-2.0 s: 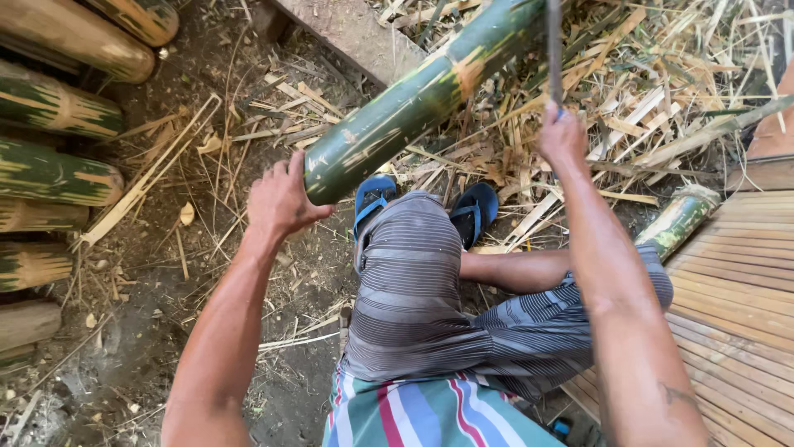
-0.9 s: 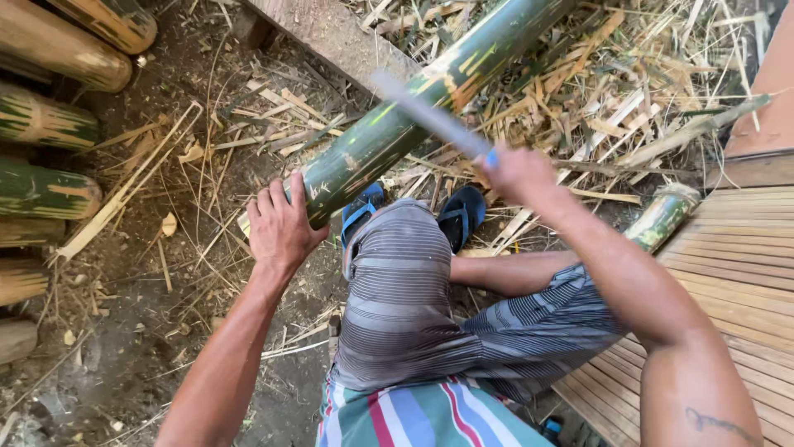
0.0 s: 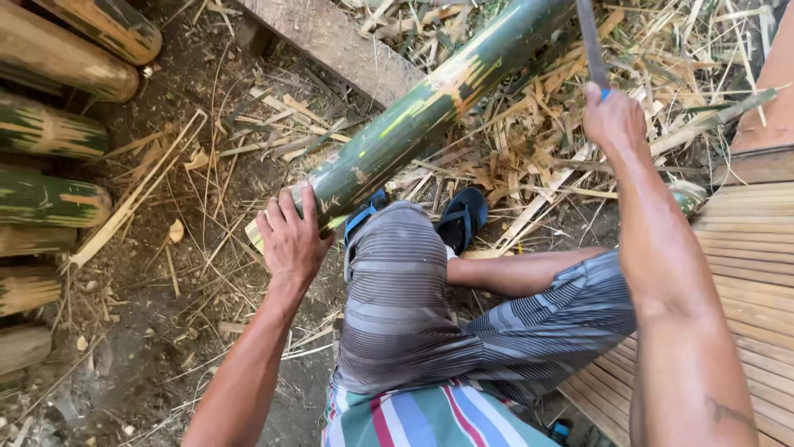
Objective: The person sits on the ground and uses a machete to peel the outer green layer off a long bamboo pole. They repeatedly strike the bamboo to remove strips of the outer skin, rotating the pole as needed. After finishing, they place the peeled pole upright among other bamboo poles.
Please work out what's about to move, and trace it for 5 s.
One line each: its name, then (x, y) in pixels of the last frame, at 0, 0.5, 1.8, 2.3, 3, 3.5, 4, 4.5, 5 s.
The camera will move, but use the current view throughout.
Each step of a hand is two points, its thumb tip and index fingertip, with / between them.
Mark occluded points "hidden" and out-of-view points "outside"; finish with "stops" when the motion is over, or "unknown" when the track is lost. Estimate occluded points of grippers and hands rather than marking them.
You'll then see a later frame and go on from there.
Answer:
long green bamboo pole: (409, 124) (409, 124) (422, 93) (409, 76) (392, 114) (334, 161) (316, 170) stops
machete with blue handle: (593, 52) (474, 107) (554, 70) (506, 65) (502, 49) (465, 67) (401, 138) (510, 38) (474, 45)
left hand: (337, 239)/(304, 186) (328, 229)/(307, 185) (339, 198)/(296, 148) (410, 119)/(378, 53) (433, 92)/(405, 34) (332, 210)/(305, 140) (329, 206)/(305, 134) (325, 210)/(304, 135) (325, 201)/(297, 125)
right hand: (585, 87)/(585, 121) (521, 136)/(546, 144) (530, 108)/(539, 120) (502, 131)/(520, 129) (494, 116)/(510, 118) (489, 119)/(506, 112) (464, 131)/(484, 132) (516, 73)/(529, 91) (489, 96)/(504, 104)

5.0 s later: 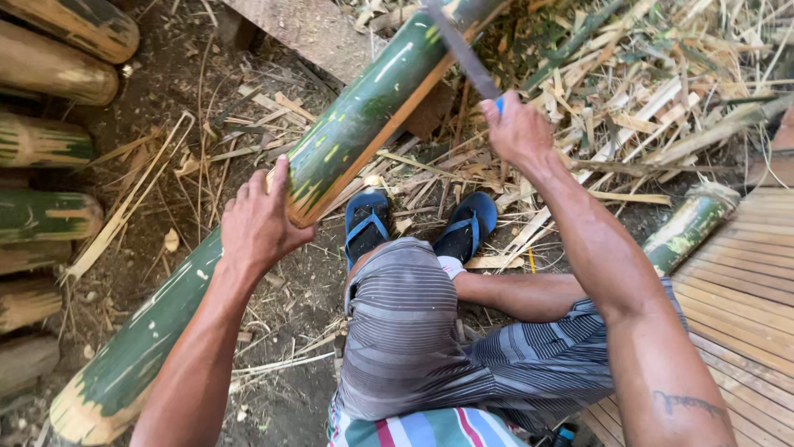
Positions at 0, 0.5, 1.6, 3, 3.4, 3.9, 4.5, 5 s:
long green bamboo pole: (298, 205) (299, 207) (294, 198) (326, 199) (326, 203) (322, 203) (330, 197) (320, 200)
machete with blue handle: (469, 60) (419, 84) (466, 54) (507, 67) (546, 53) (526, 52) (549, 48) (538, 81)
left hand: (313, 238)/(279, 162) (315, 236)/(281, 158) (311, 229)/(281, 150) (343, 234)/(318, 152) (347, 236)/(318, 156) (351, 238)/(320, 158) (353, 235)/(326, 158) (327, 205)/(320, 153)
right hand: (487, 115)/(504, 120) (464, 126)/(487, 126) (490, 109)/(497, 122) (535, 126)/(543, 145) (549, 99)/(554, 122) (542, 95)/(553, 120) (567, 104)/(573, 125) (533, 134)/(543, 145)

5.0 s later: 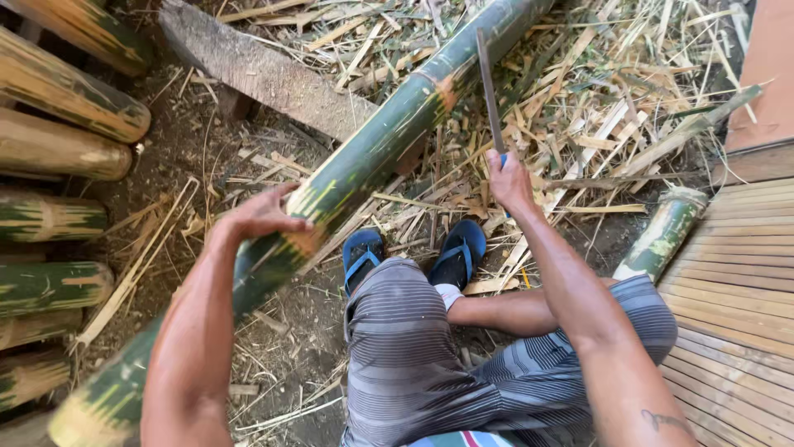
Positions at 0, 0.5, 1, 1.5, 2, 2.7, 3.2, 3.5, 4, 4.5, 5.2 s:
long green bamboo pole: (298, 226) (287, 209) (283, 214) (282, 212) (285, 221) (281, 220) (298, 229) (301, 224) (303, 233) (269, 218) (269, 226)
machete with blue handle: (491, 102) (391, 145) (452, 106) (454, 102) (504, 73) (495, 86) (397, 158) (421, 118) (504, 78) (458, 96) (455, 100)
left hand: (305, 230)/(295, 182) (308, 231)/(281, 167) (309, 237)/(282, 171) (309, 232)/(283, 170) (310, 234)/(286, 171) (306, 231)/(290, 171) (327, 243)/(291, 179) (334, 245)/(298, 180) (341, 245)/(306, 185) (297, 230)/(267, 188) (307, 234)/(271, 188)
right hand: (492, 148)/(504, 158) (433, 183)/(456, 179) (480, 142)/(492, 154) (471, 137)/(479, 148) (507, 103)/(512, 129) (494, 121)/(498, 141) (454, 159)/(475, 161) (465, 152)/(486, 158) (516, 117)/(520, 143) (484, 151)/(501, 145) (481, 137)/(495, 149)

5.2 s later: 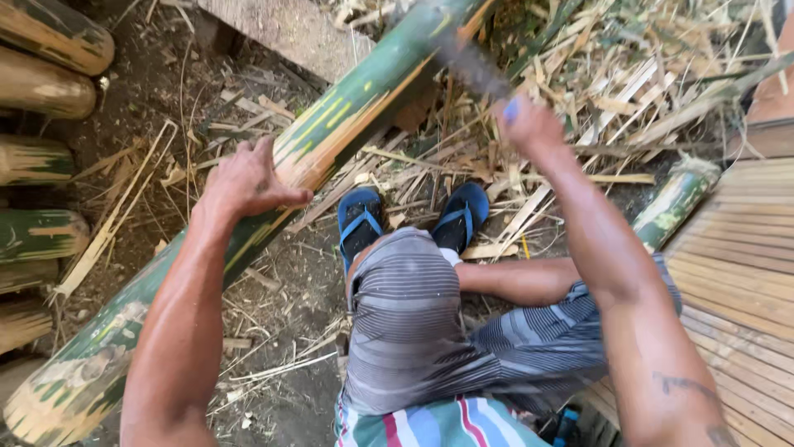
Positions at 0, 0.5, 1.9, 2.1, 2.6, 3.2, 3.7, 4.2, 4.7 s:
long green bamboo pole: (267, 201) (268, 201) (273, 192) (282, 204) (293, 204) (298, 204) (254, 206) stops
machete with blue handle: (471, 67) (463, 64) (521, 46) (435, 73) (450, 84) (529, 64) (398, 93) (451, 73) (452, 75)
left hand: (307, 211)/(270, 159) (301, 206)/(273, 146) (306, 203)/(281, 147) (319, 214)/(279, 149) (324, 220)/(284, 150) (317, 206)/(299, 147) (286, 224)/(251, 147) (295, 223)/(257, 144) (291, 224)/(256, 142)
right hand: (498, 110)/(511, 124) (475, 123)/(493, 132) (516, 94)/(515, 114) (465, 129)/(478, 140) (494, 108)/(509, 116) (522, 122)/(532, 133) (435, 148)/(453, 149) (476, 104)/(489, 125) (467, 112)/(479, 128)

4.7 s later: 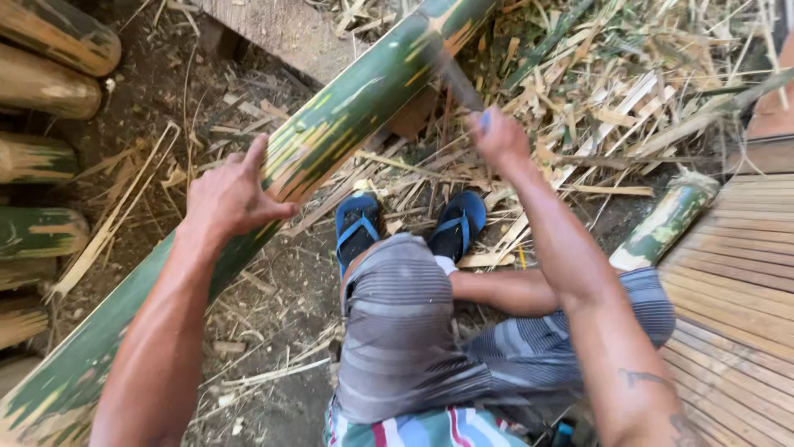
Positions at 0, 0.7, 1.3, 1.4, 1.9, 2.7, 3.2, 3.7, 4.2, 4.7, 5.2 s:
long green bamboo pole: (261, 201) (265, 200) (283, 197) (288, 209) (305, 209) (313, 206) (326, 206) (328, 209) (337, 203) (349, 186) (354, 179)
machete with blue handle: (457, 77) (401, 122) (501, 61) (492, 67) (372, 169) (384, 155) (563, 41) (469, 67) (500, 59) (439, 100) (443, 103)
left hand: (295, 219)/(263, 137) (297, 212)/(269, 137) (311, 212)/(282, 150) (315, 216)/(287, 149) (327, 225)/(296, 151) (329, 227)/(298, 154) (341, 230)/(303, 160) (346, 235)/(309, 166) (348, 238)/(316, 171) (348, 239)/(321, 177) (351, 238)/(325, 185)
right hand: (470, 113)/(482, 130) (451, 147)/(469, 148) (498, 119)/(504, 130) (497, 125)/(504, 135) (431, 189)/(449, 173) (450, 164)/(472, 163) (558, 79)/(551, 109) (499, 110)/(522, 113) (519, 106)/(534, 123) (478, 141)/(507, 139) (493, 136)/(524, 131)

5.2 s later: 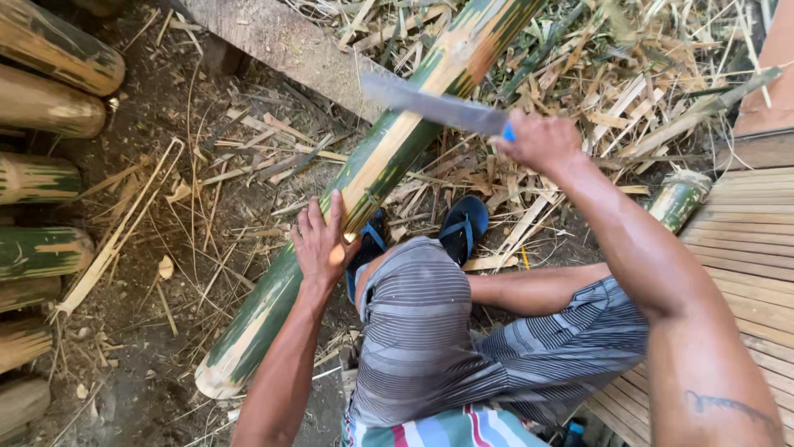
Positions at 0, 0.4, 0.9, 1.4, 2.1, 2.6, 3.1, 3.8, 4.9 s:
long green bamboo pole: (362, 186) (365, 187) (370, 183) (370, 183) (363, 189) (329, 235) (318, 258) (258, 258) (276, 267)
machete with blue handle: (447, 110) (521, 67) (497, 65) (479, 95) (580, 43) (417, 134) (433, 123) (450, 97) (432, 84)
left hand: (360, 244)/(334, 193) (360, 246)/(336, 197) (359, 246)/(334, 194) (357, 244)/(333, 196) (345, 258)/(317, 210) (258, 385)/(215, 332) (362, 253)/(320, 203) (307, 244)/(260, 205) (321, 250)/(275, 207)
right hand: (496, 140)/(525, 134) (546, 102)/(572, 112) (520, 122)/(539, 134) (522, 132)/(554, 133) (577, 90)/(594, 98) (449, 187)/(472, 176) (464, 181)/(489, 172) (478, 157)/(497, 151) (461, 124)/(484, 132)

